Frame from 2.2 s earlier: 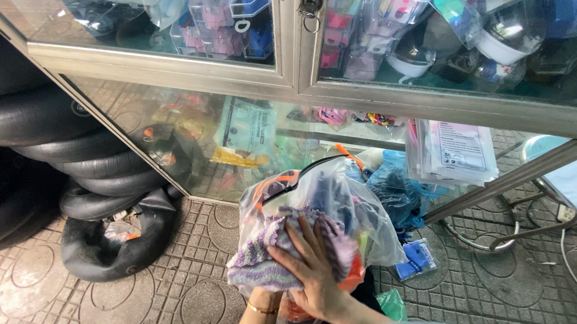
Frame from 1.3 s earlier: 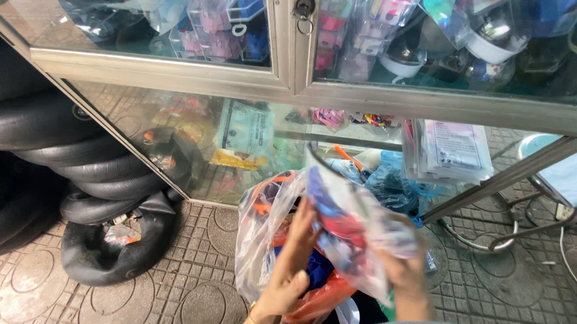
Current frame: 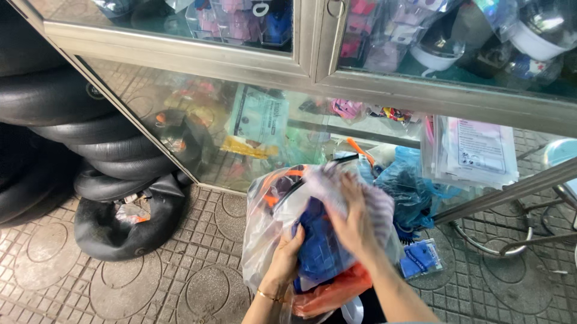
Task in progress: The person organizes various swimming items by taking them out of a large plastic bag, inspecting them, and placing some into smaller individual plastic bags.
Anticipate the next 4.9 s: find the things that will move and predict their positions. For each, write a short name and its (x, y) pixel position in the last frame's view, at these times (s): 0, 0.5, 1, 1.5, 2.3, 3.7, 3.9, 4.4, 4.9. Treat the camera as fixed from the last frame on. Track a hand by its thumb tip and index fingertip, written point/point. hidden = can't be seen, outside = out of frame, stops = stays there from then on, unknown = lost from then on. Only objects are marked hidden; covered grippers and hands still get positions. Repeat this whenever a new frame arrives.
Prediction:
purple and white striped cloth: (356, 198) (354, 206) (386, 202) (374, 208) (351, 221) (443, 303) (417, 292) (417, 214) (357, 164)
clear zip pouch with blue and red swimwear: (323, 225) (320, 221) (322, 228) (368, 239) (352, 248) (426, 217) (389, 201) (431, 148) (316, 132)
large clear plastic bag of swimwear: (307, 241) (307, 241) (307, 241) (307, 241) (307, 241) (307, 241) (307, 241) (316, 219) (304, 198)
left hand: (301, 230)/(307, 217) (293, 230)/(300, 217) (279, 239)/(293, 224) (325, 211)/(297, 187) (325, 224)/(320, 194) (331, 225)/(323, 192) (337, 218)/(334, 201) (331, 211)/(331, 201) (333, 219)/(337, 214)
right hand: (324, 206)/(326, 180) (332, 213)/(323, 189) (386, 187)/(382, 180) (394, 215)/(366, 199) (344, 232)/(326, 209) (444, 258)/(434, 229) (414, 246)/(416, 225) (424, 176)/(418, 166) (324, 68)/(327, 63)

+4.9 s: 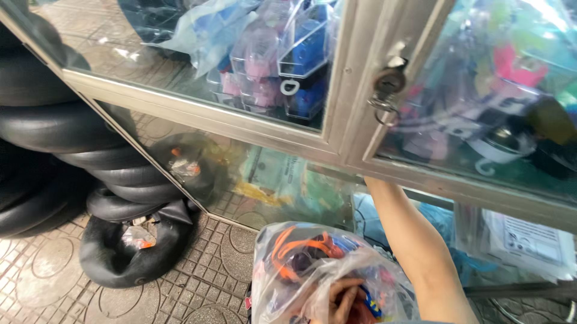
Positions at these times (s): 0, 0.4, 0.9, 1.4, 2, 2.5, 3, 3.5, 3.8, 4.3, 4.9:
purple and white striped cloth: (389, 235) (347, 190) outside outside outside outside outside outside outside outside outside
clear zip pouch with blue and red swimwear: (346, 208) (277, 182) stops
large clear plastic bag of swimwear: (325, 274) (325, 288) outside outside outside outside outside outside outside (330, 315) outside
orange swim cap with shark print: hidden hidden hidden hidden hidden hidden hidden hidden outside (315, 228) hidden
left hand: (354, 291)/(358, 285) (350, 295)/(355, 287) (325, 283)/(325, 276) (314, 291)/(323, 249) (314, 284)/(319, 272) outside outside outside outside (318, 261)/(323, 245) (358, 269)/(359, 266)
right hand: (355, 119)/(358, 113) (343, 163)/(346, 149) outside outside/(424, 321) outside outside/(411, 320) outside outside outside outside outside

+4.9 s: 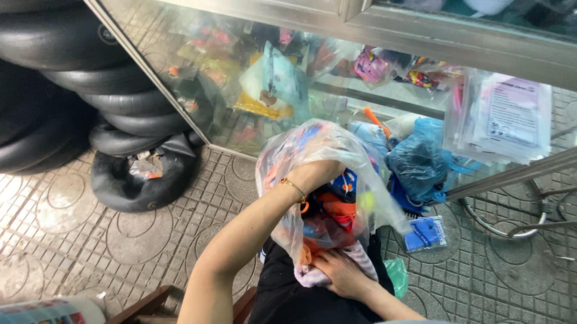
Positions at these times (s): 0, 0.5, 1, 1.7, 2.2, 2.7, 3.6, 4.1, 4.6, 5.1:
purple and white striped cloth: (338, 265) (371, 273) stops
large clear plastic bag of swimwear: (325, 193) (329, 194) (327, 194) (326, 198) (341, 219) stops
blue patterned swim trunks: (344, 183) (344, 183) (376, 156) (426, 155) hidden hidden hidden hidden hidden hidden
left hand: (345, 155)/(346, 154) (340, 147)/(349, 138) (331, 154)/(338, 136) (324, 155)/(328, 140) (345, 211)/(376, 156) (306, 209)/(306, 177) (292, 157)/(291, 133) (347, 95)/(330, 102) (314, 141)/(312, 111) (404, 224)/(442, 208)
right hand: (317, 285)/(309, 265) (366, 163)/(372, 149) (371, 138)/(367, 133) (395, 177)/(396, 161) (389, 192)/(381, 170) (448, 155)/(434, 150) (446, 157)/(442, 138) (468, 125)/(469, 110) (533, 149)/(555, 121) outside

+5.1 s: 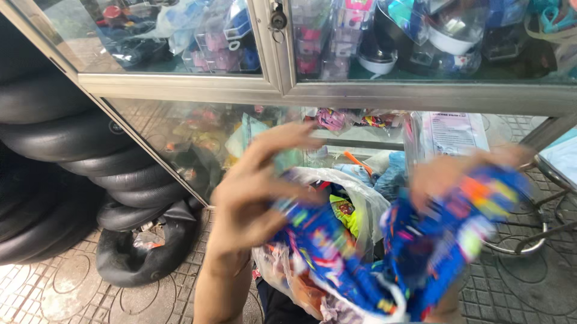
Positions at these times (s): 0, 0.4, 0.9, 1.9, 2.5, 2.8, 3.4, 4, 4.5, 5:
large clear plastic bag of swimwear: (316, 234) (316, 234) (316, 234) (316, 234) (316, 234) (296, 224) (300, 221) (304, 226) stops
blue patterned swim trunks: (397, 252) (373, 179) (323, 164) (318, 212) (340, 159) (317, 191) (315, 231) (344, 205) (381, 151) (377, 146)
left hand: (306, 209)/(312, 192) (360, 134)/(357, 123) (333, 131)/(326, 119) (330, 178)/(324, 171) (279, 180)/(276, 169) (301, 212)/(330, 209) (298, 206)/(319, 185) (290, 200)/(322, 191) (303, 206)/(315, 193) (298, 191)/(297, 175)
right hand: (466, 199)/(476, 188) (372, 133)/(362, 130) (346, 187)/(347, 176) (354, 181)/(349, 151) (359, 152)/(363, 125) (335, 198)/(330, 175) (322, 228)/(319, 215) (356, 197)/(355, 188) (389, 145)/(394, 140) (365, 167)/(364, 156)

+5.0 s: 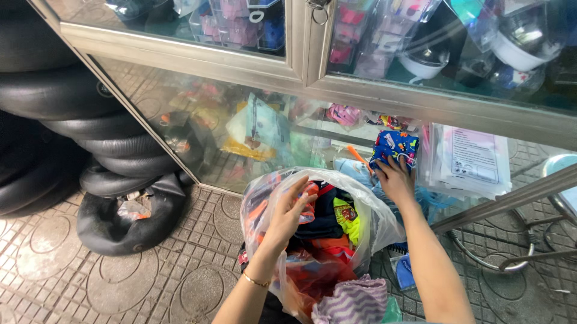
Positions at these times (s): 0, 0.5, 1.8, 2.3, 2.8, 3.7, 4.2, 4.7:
large clear plastic bag of swimwear: (316, 234) (310, 240) (294, 265) (317, 245) outside stops
red plastic bag with blue fabric: (317, 277) (317, 277) (311, 286) (314, 291) (314, 302) stops
orange swim cap with shark print: (305, 202) (311, 200) (374, 259) (380, 270) (381, 274) (389, 273) (364, 302) (364, 302)
orange swimsuit with squid print: (334, 247) (334, 247) (334, 247) (334, 247) (339, 255) (302, 196) (322, 174) (363, 191)
left hand: (308, 194)/(308, 176) (300, 195)/(304, 185) (296, 270)/(296, 252) (298, 310)/(306, 305) (322, 256)/(329, 245) (198, 164)/(193, 149) (287, 107)/(294, 83) (296, 207)/(310, 200)
right hand: (376, 171)/(378, 159) (317, 213)/(314, 190) (377, 234)/(385, 222) (387, 239)/(389, 234) (389, 253)/(391, 245) (393, 237)/(395, 235) (330, 202)/(324, 186) (427, 138)/(410, 103)

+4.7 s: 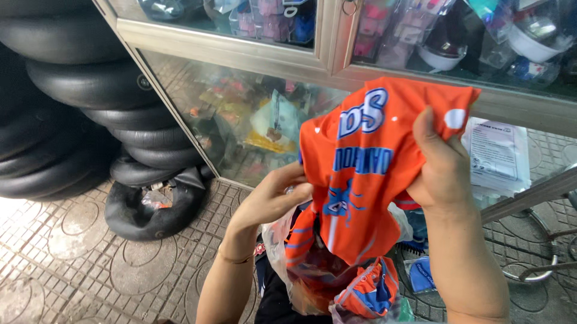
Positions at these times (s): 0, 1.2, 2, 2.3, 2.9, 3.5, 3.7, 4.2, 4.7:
orange swimsuit with squid print: (370, 167) (349, 150) (370, 157) (367, 159) (429, 246) (387, 148) (378, 163) (366, 199) (371, 212)
left hand: (307, 181)/(320, 179) (249, 88)/(254, 85) (264, 98)/(258, 96) (297, 94)/(294, 97) (319, 129)/(287, 118) (384, 84)/(378, 76) (377, 82)/(370, 76) (325, 116)/(319, 104) (347, 195)/(345, 204)
right hand: (429, 111)/(415, 83) (478, 121)/(476, 90) (502, 106)/(510, 104) (459, 97)/(462, 96) (472, 162)/(476, 143) (492, 108)/(415, 77) (414, 193)/(389, 143) (394, 186)/(381, 178) (399, 184)/(388, 175)

